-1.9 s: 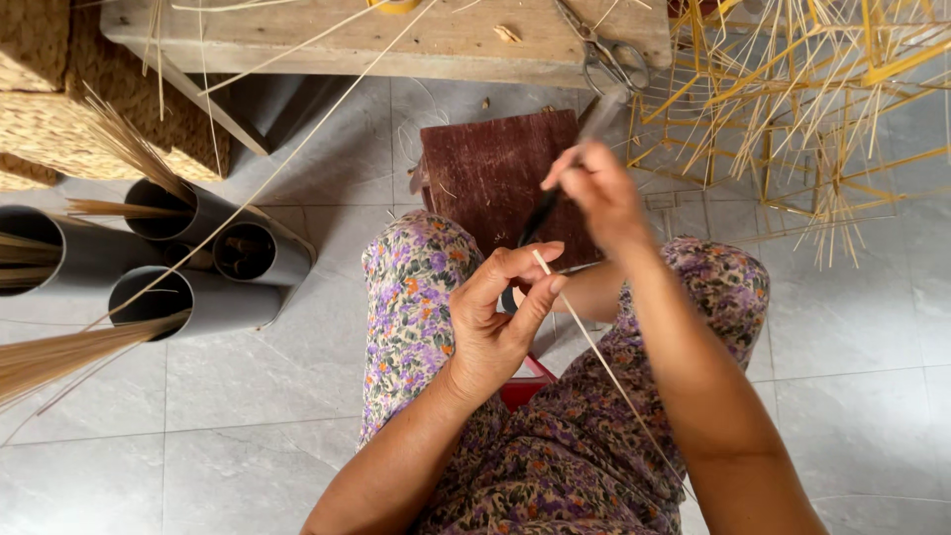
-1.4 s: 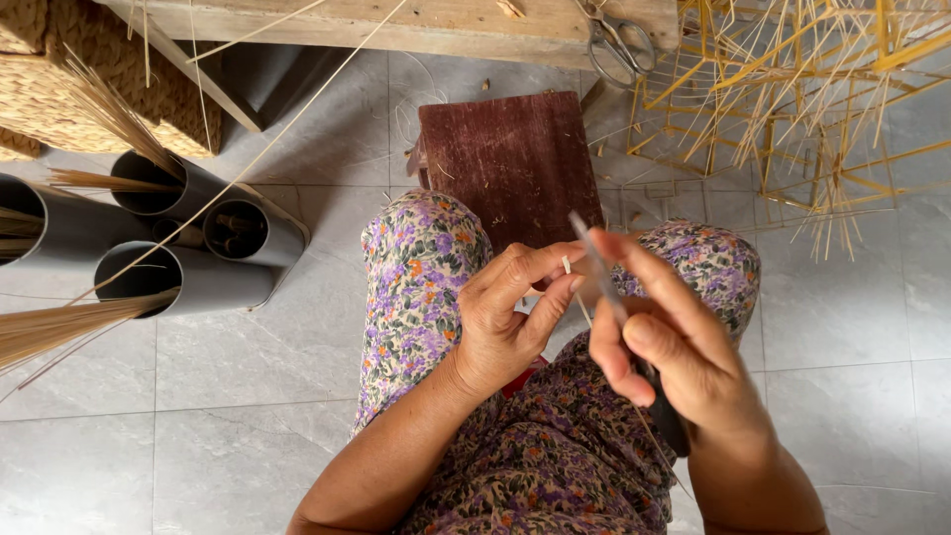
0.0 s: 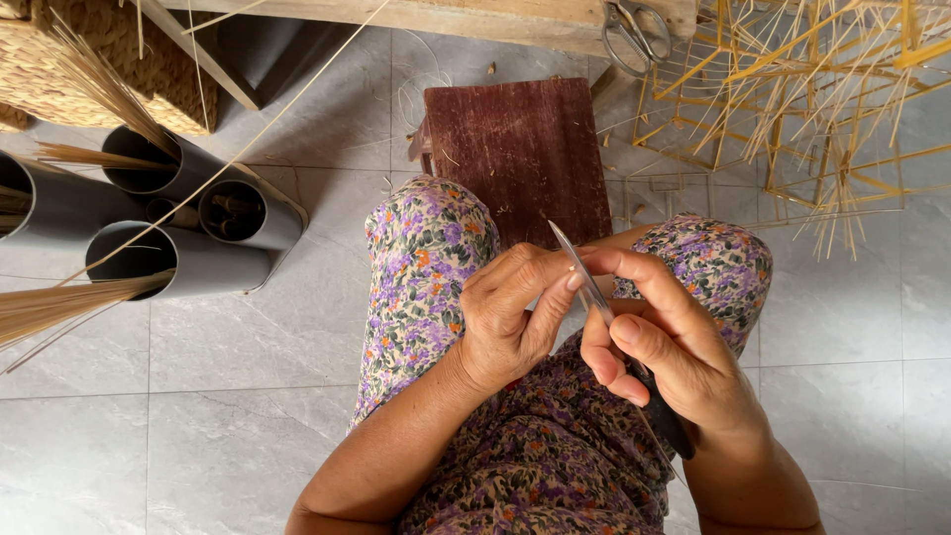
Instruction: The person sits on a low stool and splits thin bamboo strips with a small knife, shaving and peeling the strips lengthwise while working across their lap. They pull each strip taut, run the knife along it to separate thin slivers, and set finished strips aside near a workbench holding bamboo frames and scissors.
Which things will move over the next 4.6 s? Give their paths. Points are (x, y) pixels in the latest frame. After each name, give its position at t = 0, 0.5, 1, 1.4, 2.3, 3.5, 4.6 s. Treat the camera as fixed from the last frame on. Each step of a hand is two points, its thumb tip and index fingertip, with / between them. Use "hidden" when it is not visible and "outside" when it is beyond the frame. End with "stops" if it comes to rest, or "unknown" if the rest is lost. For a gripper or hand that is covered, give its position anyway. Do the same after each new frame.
small black-handled knife: (617, 333) (612, 332) (610, 328) (616, 320) (614, 329) (619, 368) (695, 336)
long thin bamboo strip: (640, 412) (639, 413) (638, 407) (640, 405) (642, 400) (628, 389) (474, 310)
left hand: (579, 273)/(580, 261) (576, 269)/(576, 258) (571, 262)/(573, 251) (581, 265)/(577, 253) (566, 261)/(555, 257) (574, 276)/(568, 247) (150, 359)/(154, 358)
right hand: (625, 313)/(584, 259) (618, 315)/(582, 257) (610, 308)/(577, 251) (616, 292)/(582, 243) (601, 302)/(581, 257) (606, 327)/(586, 285) (679, 317)/(700, 280)

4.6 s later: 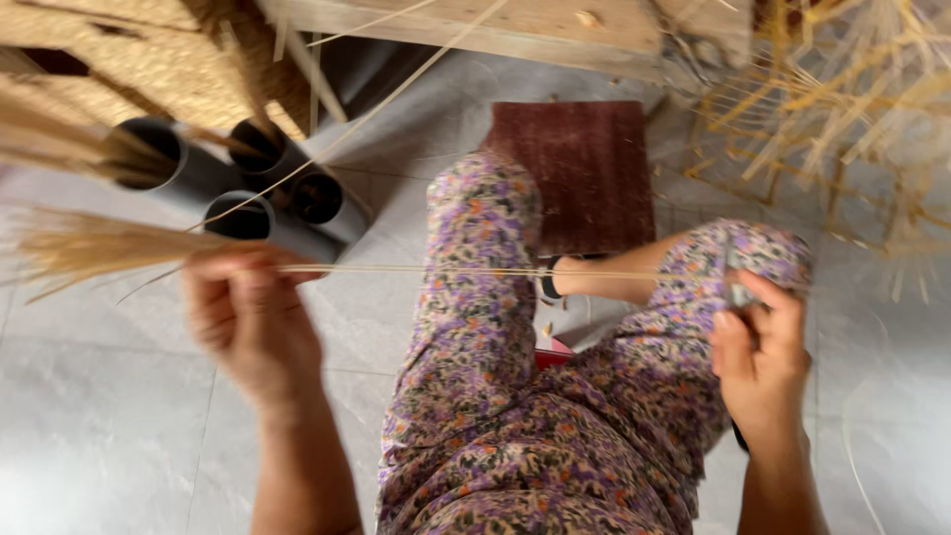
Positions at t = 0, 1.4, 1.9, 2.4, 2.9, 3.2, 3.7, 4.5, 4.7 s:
small black-handled knife: (737, 334) (752, 340) (692, 336) (682, 334) (754, 341) (791, 346) (877, 349) outside outside
long thin bamboo strip: (520, 272) (666, 310) (734, 292) (765, 282) (749, 303) (752, 311) (753, 323) (730, 333) (718, 328)
left hand: (257, 265)/(259, 267) (411, 360)/(423, 346) (472, 385)/(482, 325) (557, 339)/(579, 330) (443, 376)/(468, 368) (392, 378)/(416, 366) (351, 372)/(371, 367) (312, 363)/(329, 366) (303, 360)/(319, 362)
right hand: (721, 314)/(745, 278) (737, 319)/(778, 292) (677, 323)/(711, 294) (666, 322)/(695, 289) (741, 318)/(779, 289) (780, 320)/(819, 292) (877, 320)/(917, 303) outside outside

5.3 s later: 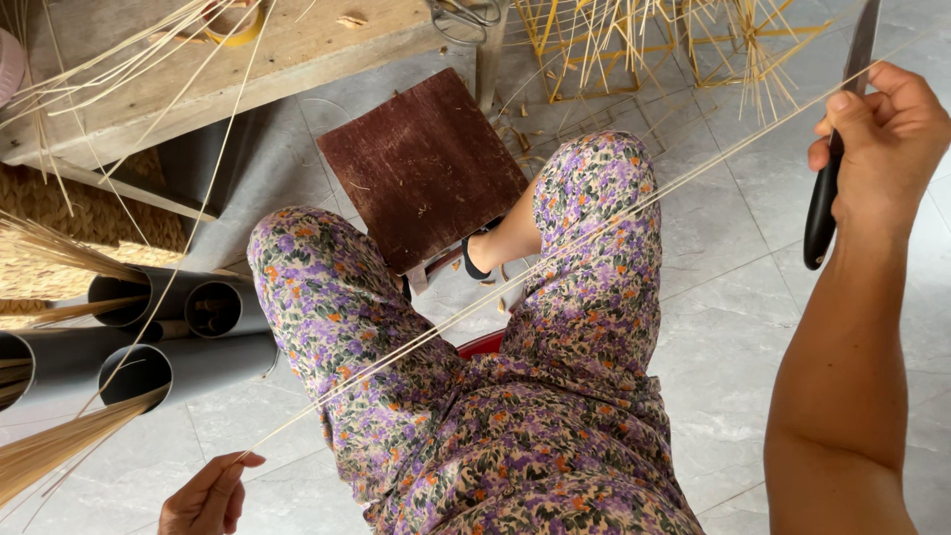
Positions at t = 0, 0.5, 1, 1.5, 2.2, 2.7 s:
small black-handled knife: (840, 131) (900, 123) (755, 232) (677, 262) (529, 128) (599, 95)
long thin bamboo strip: (572, 247) (544, 230) (509, 222) (435, 220) (417, 227) (423, 236)
left hand: (238, 461)/(258, 458) (202, 459)/(225, 452) (251, 453)/(271, 434) (262, 454)/(280, 434) (257, 459)/(276, 441) (226, 457)/(243, 445)
right hand: (837, 94)/(850, 74) (907, 65)/(923, 41) (749, 169)/(738, 164) (656, 242)/(623, 201) (496, 105)/(472, 65) (575, 23)/outside

